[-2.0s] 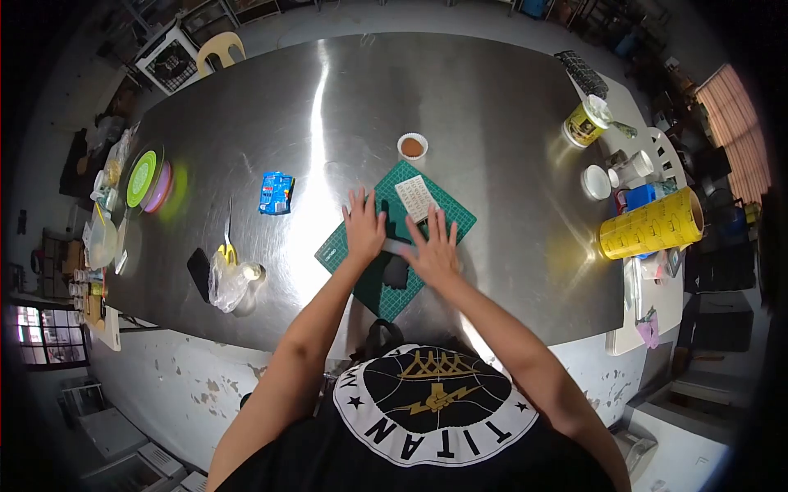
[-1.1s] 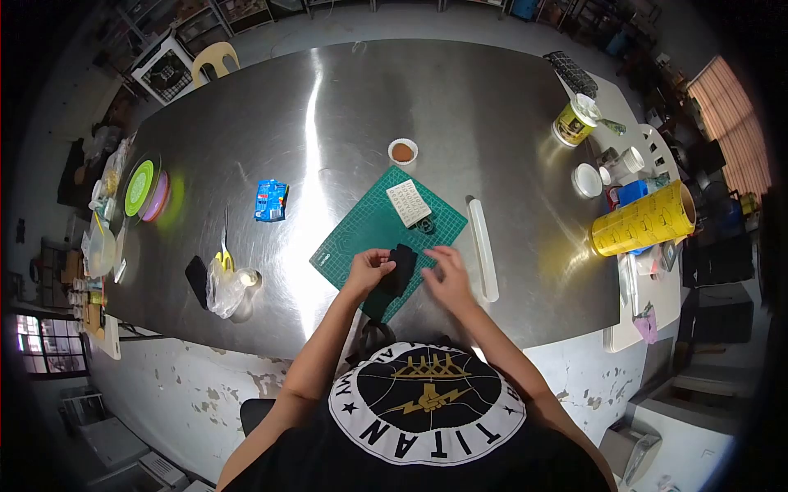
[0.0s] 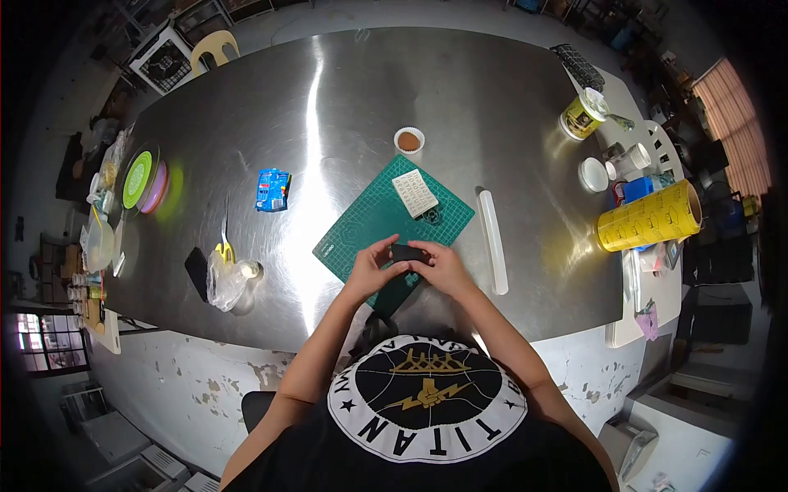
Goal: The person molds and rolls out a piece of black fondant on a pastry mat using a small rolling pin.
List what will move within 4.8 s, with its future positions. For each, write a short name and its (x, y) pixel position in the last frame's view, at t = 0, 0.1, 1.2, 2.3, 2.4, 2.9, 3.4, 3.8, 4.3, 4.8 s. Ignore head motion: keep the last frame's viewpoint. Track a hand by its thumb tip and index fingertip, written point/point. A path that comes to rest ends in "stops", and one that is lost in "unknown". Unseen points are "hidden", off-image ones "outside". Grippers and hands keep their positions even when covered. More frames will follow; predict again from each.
translucent white rolling pin: (494, 241) (494, 241) (494, 241) (494, 241) (494, 241) (494, 241) (494, 241) (493, 237) (393, 266) (396, 244)
piece of black fondant: (409, 253) (408, 252) (408, 263) (409, 268) (411, 268) (405, 269) (397, 266) stops
left hand: (403, 258)/(399, 236) (404, 259)/(400, 235) (402, 265)/(400, 269) (404, 276)/(405, 264) (405, 269)/(407, 262) (407, 270)/(407, 271) (393, 272)/(386, 266) (367, 261)/(370, 260) (367, 251)/(362, 226) (377, 217)/(362, 191)
right hand: (409, 267)/(410, 241) (411, 267)/(410, 236) (411, 266)/(409, 262) (414, 265)/(410, 258) (412, 265)/(409, 257) (410, 256)/(407, 258) (407, 258)/(409, 237) (490, 249)/(504, 241) (405, 269)/(411, 246) (412, 230)/(415, 204)

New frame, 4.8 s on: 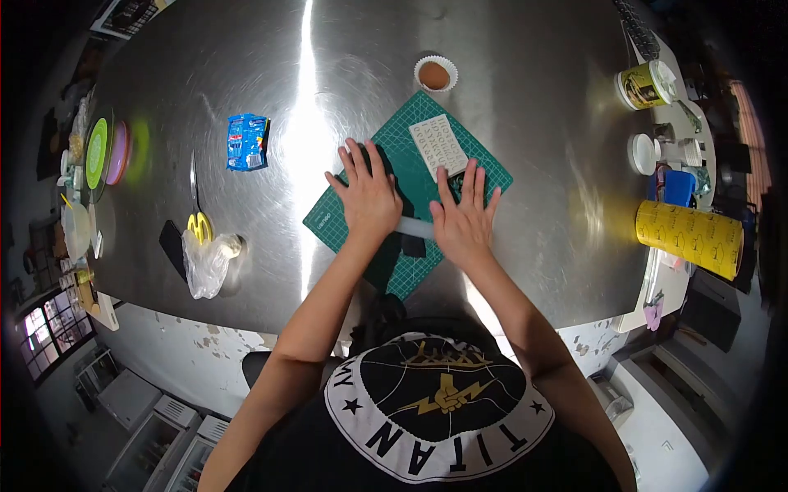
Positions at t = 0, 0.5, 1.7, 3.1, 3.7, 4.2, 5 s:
translucent white rolling pin: (416, 228) (415, 256) (419, 273) (402, 264) stops
left hand: (388, 179)/(368, 144) (370, 249)/(347, 218) (394, 244)/(395, 205) (399, 272)/(376, 251) (364, 264)/(355, 234) (362, 246)/(341, 214) (373, 251)/(345, 224)
right hand: (436, 202)/(442, 167) (423, 251)/(427, 214) (433, 281)/(441, 260) (427, 270)/(420, 247) (411, 262)/(401, 229) (415, 238)/(400, 208) (417, 242)/(407, 209)

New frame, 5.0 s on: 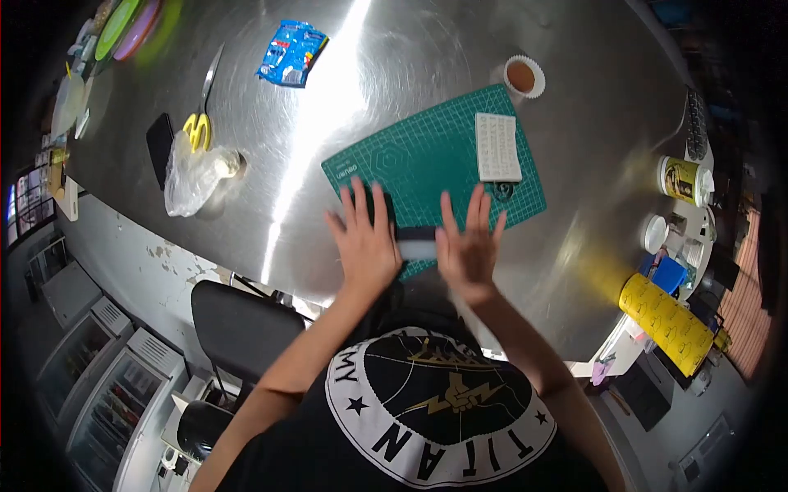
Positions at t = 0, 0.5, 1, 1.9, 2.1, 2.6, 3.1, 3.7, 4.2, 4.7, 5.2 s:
translucent white rolling pin: (419, 250) (422, 230) (421, 250) (421, 250) (421, 253) (426, 219) (425, 255) (555, 234) (545, 233) stops
piece of black fondant: (417, 235) (417, 235) (417, 235) (417, 235) (417, 235) (417, 235) (417, 235) (433, 236) (428, 237) (434, 213) (428, 207)
small metal cutter: (504, 191) (504, 191) (504, 191) (504, 191) (504, 191) (504, 191) (504, 191) (504, 191) (504, 191) (501, 221) (487, 223)
left hand: (390, 224)/(373, 186) (392, 185)/(372, 147) (399, 231)/(376, 192) (398, 238)/(371, 203) (397, 247)/(371, 214) (396, 178)/(364, 144) (399, 254)/(379, 221) (424, 240)/(433, 210) (426, 229)/(419, 225) (415, 223)/(407, 186) (437, 252)/(446, 216)
right hand: (439, 231)/(445, 195) (443, 192)/(453, 155) (440, 236)/(446, 200) (439, 236)/(449, 200) (437, 243)/(453, 207) (436, 183)/(449, 144) (441, 271)/(454, 249) (547, 254)/(561, 250) (491, 200)/(529, 176) (483, 225)/(516, 201) (477, 235)/(492, 206)

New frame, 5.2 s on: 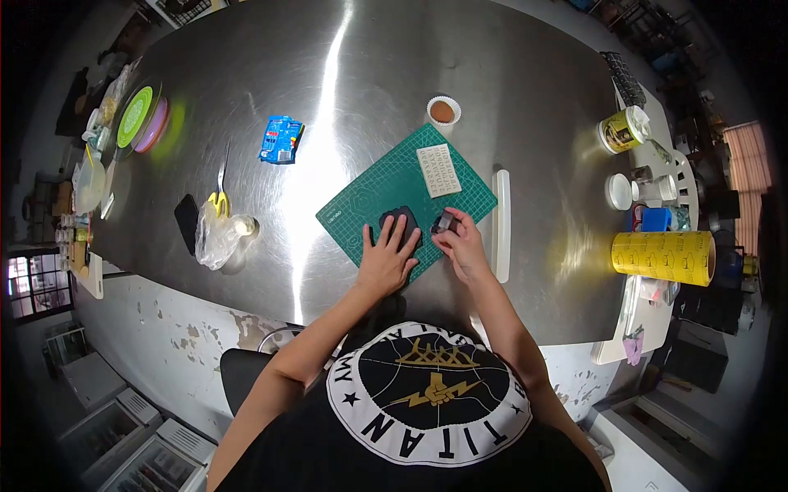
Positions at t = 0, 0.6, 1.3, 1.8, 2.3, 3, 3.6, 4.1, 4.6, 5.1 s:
small metal cutter: (445, 224) (410, 227) (400, 228) stops
left hand: (415, 260)/(413, 229) (397, 260)/(397, 243) (399, 244)/(385, 221) (397, 245)/(387, 219) (391, 230)/(389, 222) (391, 230)/(388, 220) (403, 239)/(392, 217) (406, 239)/(392, 219) (402, 252)/(368, 200) (400, 253)/(370, 203)
right hand: (439, 235)/(446, 211) (414, 237)/(405, 209) (412, 238)/(393, 195) (407, 242)/(400, 212) (405, 242)/(399, 215) (409, 231)/(400, 213) (405, 222)/(412, 222) (405, 220)/(416, 220) (393, 236)/(397, 215) (393, 235)/(397, 218)

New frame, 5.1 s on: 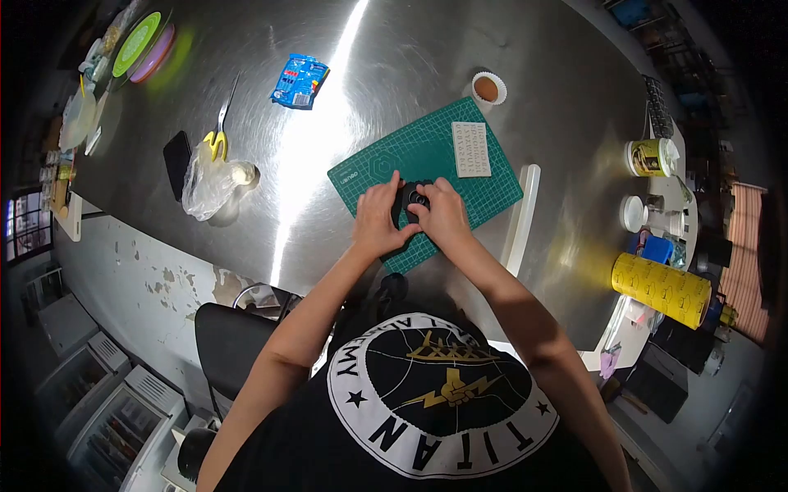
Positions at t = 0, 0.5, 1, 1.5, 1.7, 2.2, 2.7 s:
small metal cutter: (417, 202) (417, 199) (415, 203) (418, 201) (420, 199) (421, 206) (435, 210)
left hand: (416, 231)/(396, 170) (412, 224)/(391, 166) (413, 226)/(386, 166) (416, 227)/(388, 165) (417, 230)/(391, 167) (418, 233)/(398, 169) (416, 234)/(412, 182)
right hand: (412, 209)/(420, 192) (412, 206)/(419, 190) (413, 206)/(419, 191) (415, 207)/(419, 190) (416, 208)/(421, 190) (418, 215)/(422, 197) (435, 203)/(434, 194)

